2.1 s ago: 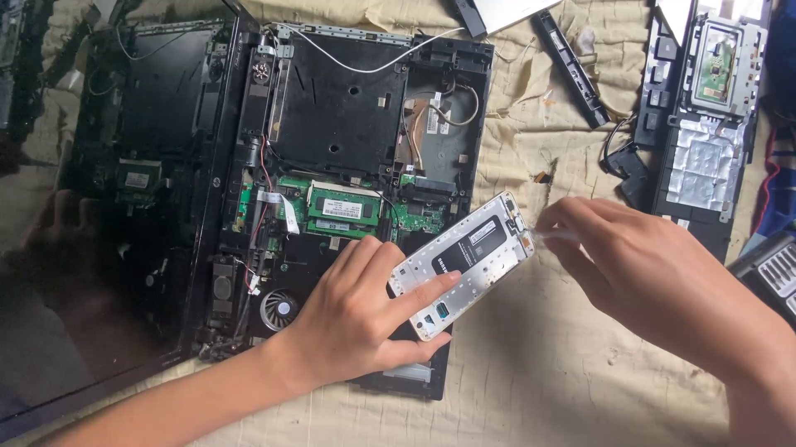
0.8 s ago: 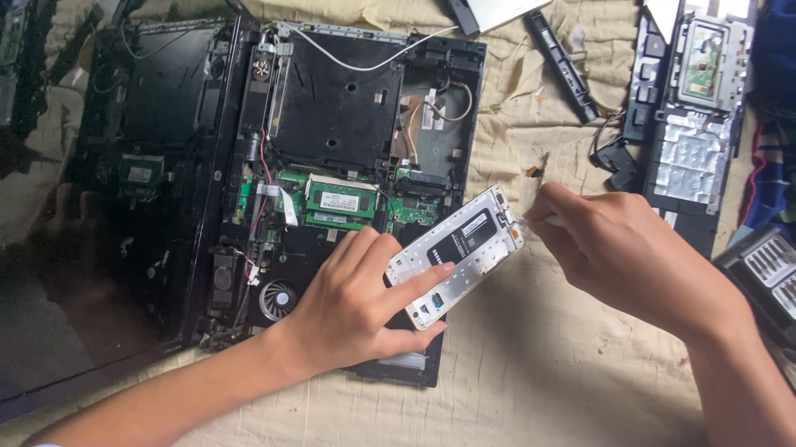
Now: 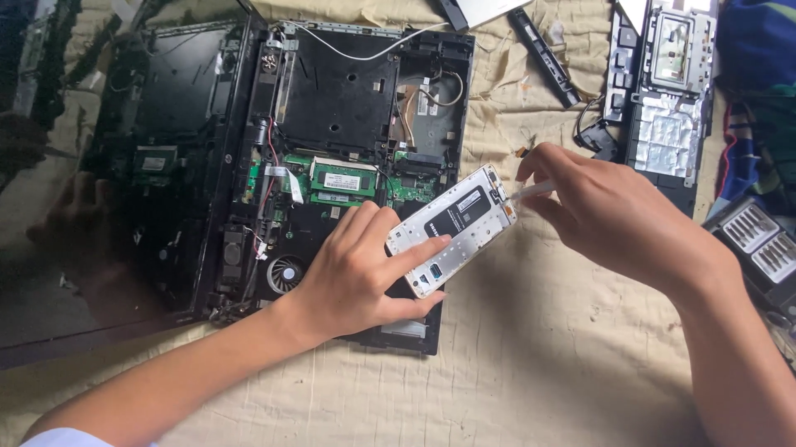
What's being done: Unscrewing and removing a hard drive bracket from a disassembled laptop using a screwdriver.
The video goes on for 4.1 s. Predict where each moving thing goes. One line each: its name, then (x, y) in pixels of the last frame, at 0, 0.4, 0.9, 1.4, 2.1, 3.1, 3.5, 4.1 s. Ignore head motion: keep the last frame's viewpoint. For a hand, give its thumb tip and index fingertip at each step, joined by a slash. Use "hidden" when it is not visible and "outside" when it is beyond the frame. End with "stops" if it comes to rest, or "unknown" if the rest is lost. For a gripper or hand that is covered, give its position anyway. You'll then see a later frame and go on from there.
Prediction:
silver Samsung phone frame: (450, 231) (449, 228) (449, 229) (442, 197) (441, 197) (434, 199) (417, 196) (420, 195)
slim silver precision screwdriver: (545, 187) (544, 189) (543, 185) (620, 147) (577, 182) (484, 99) (301, 30) (310, 50)
left hand: (444, 290)/(446, 237) (446, 290)/(445, 234) (448, 289)/(445, 236) (408, 232)/(419, 199) (415, 239)/(417, 196) (414, 240)/(411, 182) (402, 238)/(397, 187) (398, 233)/(405, 189)
right hand: (524, 201)/(536, 192) (540, 201)/(536, 205) (537, 195)/(524, 207) (571, 153)/(590, 181) (538, 189)/(537, 183) (452, 113)/(436, 97) (290, 38)/(282, 29) (298, 59)/(291, 45)

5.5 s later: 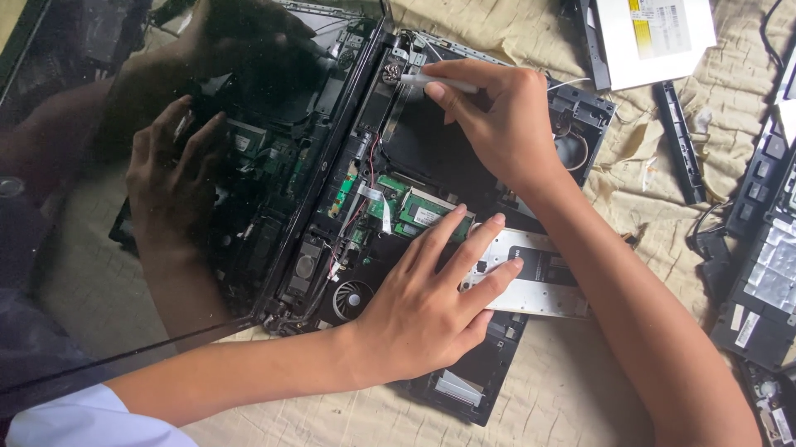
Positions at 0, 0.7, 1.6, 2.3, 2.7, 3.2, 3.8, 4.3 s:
silver Samsung phone frame: (525, 272) (525, 273) (524, 272) (530, 276) (538, 278) (537, 272) (546, 270) (543, 268)
slim silver precision screwdriver: (443, 83) (437, 88) (438, 87) (475, 53) (646, 126) (596, 305) (604, 303) (606, 302)
left hand: (485, 298)/(511, 264) (484, 299)/(509, 265) (484, 298)/(512, 264) (485, 303)/(512, 267) (488, 308)/(508, 267) (489, 304)/(511, 259) (515, 335)/(540, 298) (518, 357)/(553, 301)
right hand: (429, 85)/(425, 75) (422, 93)/(420, 76) (425, 91)/(420, 76) (480, 45)/(466, 46) (625, 127)/(631, 126) (588, 313)/(585, 300) (603, 314)/(598, 303) (601, 317)/(591, 306)

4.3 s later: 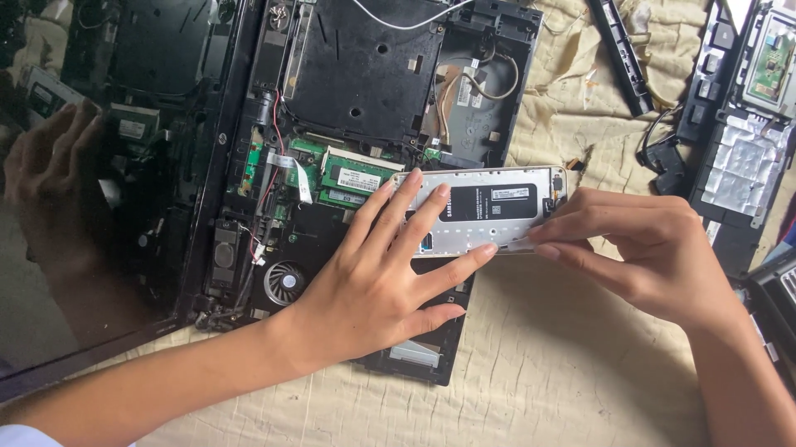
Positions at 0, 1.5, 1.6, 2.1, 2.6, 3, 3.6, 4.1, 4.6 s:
slim silver precision screwdriver: (547, 237) (546, 237) (545, 239) (542, 239) (540, 241) (540, 240) (539, 239) (547, 268) (515, 308)
left hand: (468, 311)/(490, 246) (470, 311)/(495, 245) (468, 303)/(484, 232) (451, 279)/(468, 224) (448, 273)/(466, 222) (455, 280)/(475, 244) (458, 287)/(478, 247) (467, 293)/(456, 253) (459, 305)/(447, 291)
right hand: (544, 254)/(532, 244) (546, 252)/(537, 251) (545, 251)/(537, 247) (543, 250)/(538, 249) (542, 253)/(537, 252) (541, 254)/(533, 248) (541, 254)/(531, 245) (534, 288)/(521, 272) (500, 316)/(496, 303)

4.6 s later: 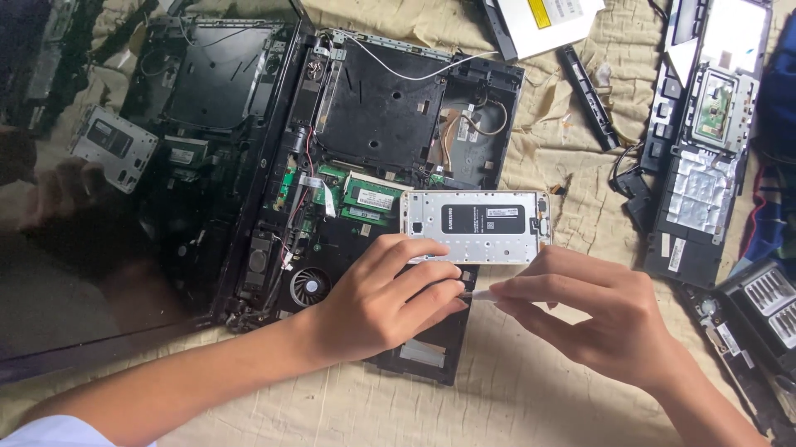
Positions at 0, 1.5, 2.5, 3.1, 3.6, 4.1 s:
left hand: (465, 299)/(455, 286) (444, 292)/(423, 304) (457, 288)/(453, 283) stops

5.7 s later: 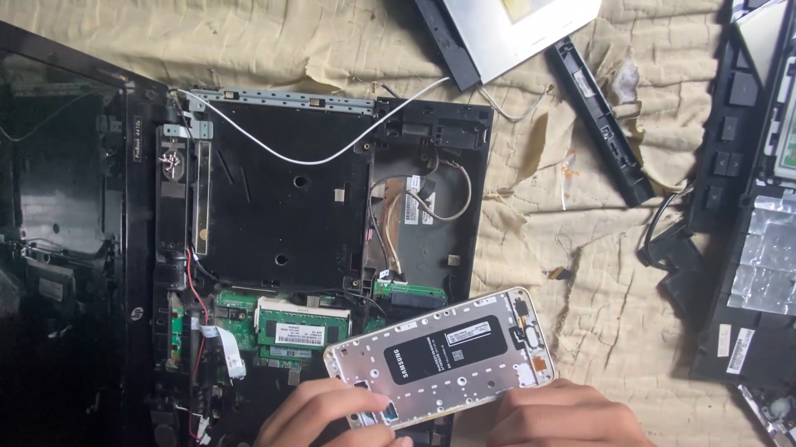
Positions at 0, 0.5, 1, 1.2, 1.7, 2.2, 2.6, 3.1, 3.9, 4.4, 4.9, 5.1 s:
silver Samsung phone frame: (439, 360) (433, 361) (433, 361) (434, 360) (434, 361) (434, 363) (434, 363) (434, 363) (435, 400) (427, 422) (426, 428) (425, 433)
left hand: (414, 436)/(394, 436) (406, 446)/(397, 435) (403, 439)/(394, 433) (409, 439)/(397, 440) outside/(406, 444) outside outside outside outside outside stops

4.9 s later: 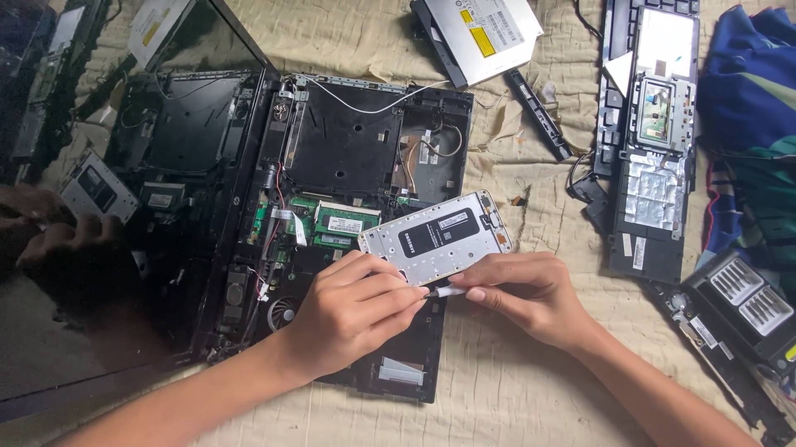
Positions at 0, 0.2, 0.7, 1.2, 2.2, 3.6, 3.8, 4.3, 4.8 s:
slim silver precision screwdriver: (465, 289) (465, 290) (463, 291) (460, 293) (485, 268) (489, 254) (484, 250) (483, 245) (477, 249)
left hand: (423, 297)/(423, 295) (420, 297)/(423, 295) (421, 296)/(422, 294) (422, 298)/(422, 296) (433, 319)/(423, 263) (413, 292)/(429, 258) (415, 293)/(430, 266) (412, 293)/(426, 269) (406, 295)/(432, 275)
right hand: (466, 296)/(455, 287) (466, 296)/(454, 287) (464, 297)/(453, 288) (462, 301)/(448, 291) (483, 276)/(470, 273) (481, 267)/(492, 267) (476, 269)/(475, 252) (475, 261)/(477, 252) (468, 268)/(485, 263)

